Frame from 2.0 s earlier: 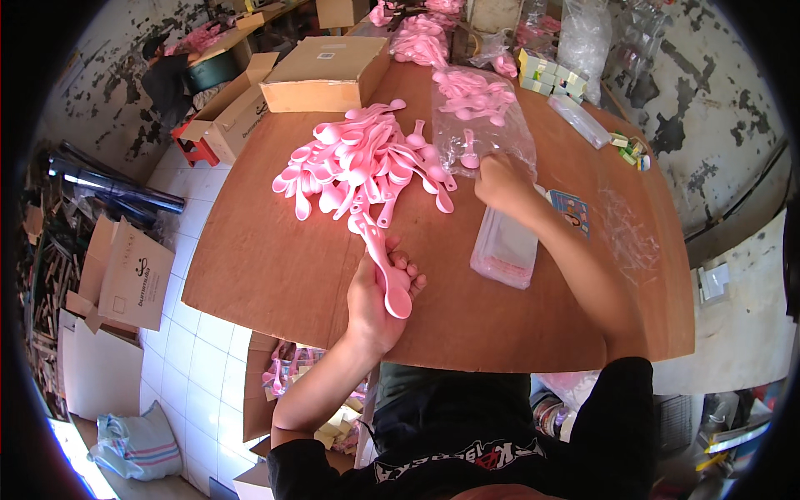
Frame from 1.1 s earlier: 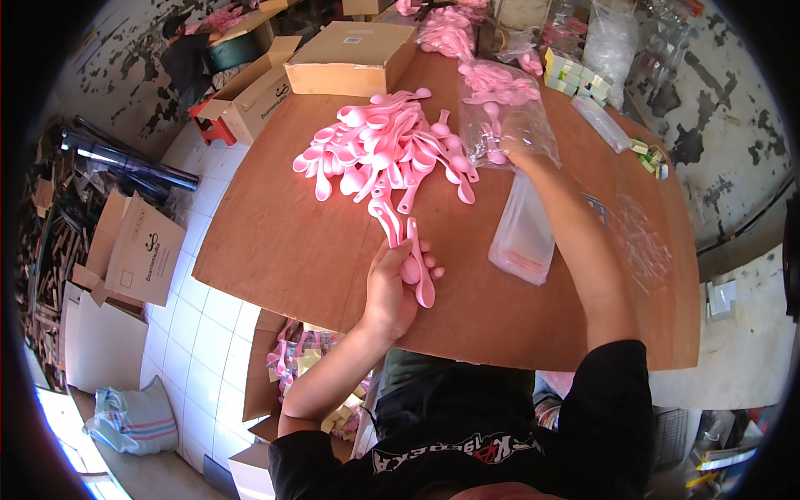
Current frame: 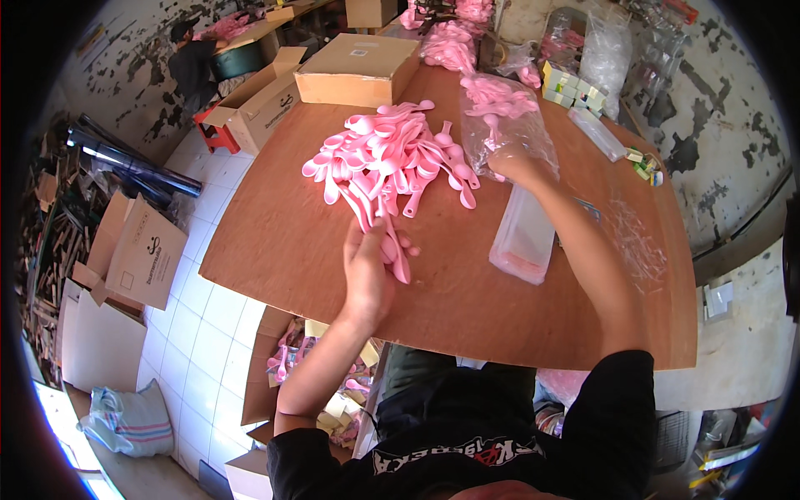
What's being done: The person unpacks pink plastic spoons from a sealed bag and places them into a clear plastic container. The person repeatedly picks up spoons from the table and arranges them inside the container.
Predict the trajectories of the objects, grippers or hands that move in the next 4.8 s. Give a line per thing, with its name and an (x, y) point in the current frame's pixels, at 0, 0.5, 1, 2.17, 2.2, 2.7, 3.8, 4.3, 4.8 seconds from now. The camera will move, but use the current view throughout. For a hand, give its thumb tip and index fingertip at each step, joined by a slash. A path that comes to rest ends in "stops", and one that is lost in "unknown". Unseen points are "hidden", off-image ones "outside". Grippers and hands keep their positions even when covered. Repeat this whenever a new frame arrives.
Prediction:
bunch of pink plastic spoons: (380, 234) (343, 179) (357, 181) (352, 212) stops
pink plastic spoon: (499, 167) (393, 177) (399, 194) (422, 208) (422, 208) (422, 208) (422, 208) hidden hidden
bunch of pink plastic spoons: hidden hidden hidden (488, 97) (488, 97) (505, 113) (467, 214) (403, 190) (417, 194)
left hand: (380, 218)/(390, 211) (359, 188)/(344, 163) (375, 205)/(339, 169) (405, 287)/(385, 242) (404, 286)/(385, 241) (407, 284)/(387, 241) (478, 231)/(486, 220) (384, 196)/(351, 165) (406, 213)/(400, 180)
right hand: (489, 156)/(498, 158) (408, 191)/(412, 175) (397, 212)/(402, 174) (464, 99)/(484, 86) (465, 99)/(484, 86) (484, 111)/(492, 95) (482, 248)/(481, 190) (418, 200)/(399, 168) (479, 197)/(477, 183)

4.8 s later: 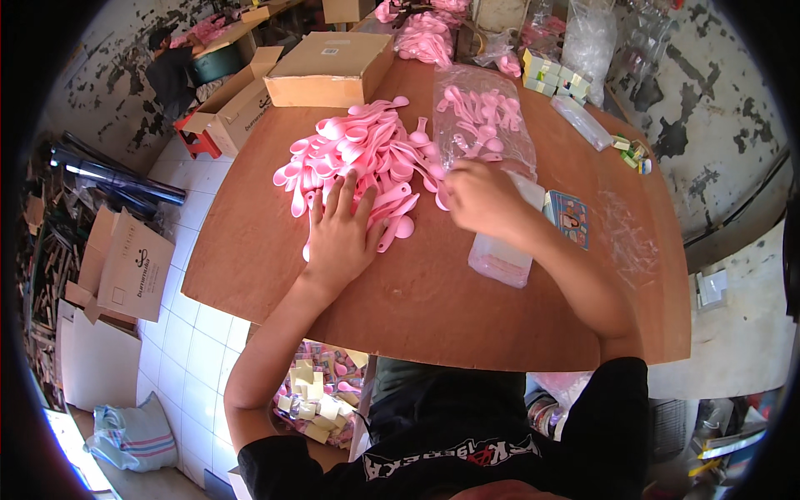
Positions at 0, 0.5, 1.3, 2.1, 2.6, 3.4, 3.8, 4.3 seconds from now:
bunch of pink plastic spoons: hidden (476, 155) (476, 148) (428, 210) (394, 294) (401, 292) (403, 299) (399, 287)
bunch of pink plastic spoons: hidden hidden hidden hidden hidden (478, 129) (480, 133) (473, 153)
left hand: (380, 220)/(372, 186) (382, 221)/(370, 188) (378, 218)/(365, 185) (437, 214)/(447, 206) (370, 251)/(390, 251) (388, 248)/(398, 249) (389, 258)/(397, 260) (399, 255)/(403, 246)
right hand: (456, 198)/(453, 183) (473, 148)/(480, 142) (476, 139)/(481, 124) (443, 255)/(442, 192) (485, 174)/(482, 162) (483, 128)/(490, 114) (471, 130)/(467, 122) (474, 135)/(463, 100)

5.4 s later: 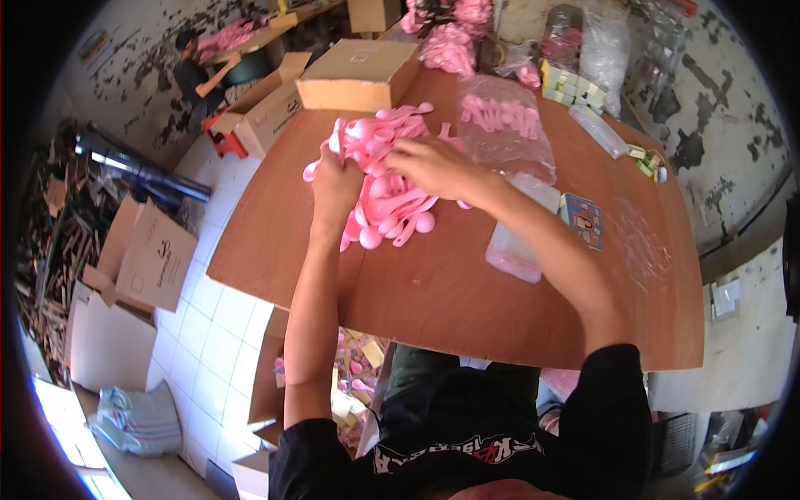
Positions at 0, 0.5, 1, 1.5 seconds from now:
bunch of pink plastic spoons: (481, 114) (481, 114) (473, 112) (463, 116)
left hand: (350, 160)/(337, 152) (367, 196)/(336, 163) (422, 292)/(414, 263) (422, 298)/(412, 269)
right hand: (407, 172)/(390, 165) (484, 205)/(483, 202) (470, 113)/(489, 104) (466, 119)/(472, 112)

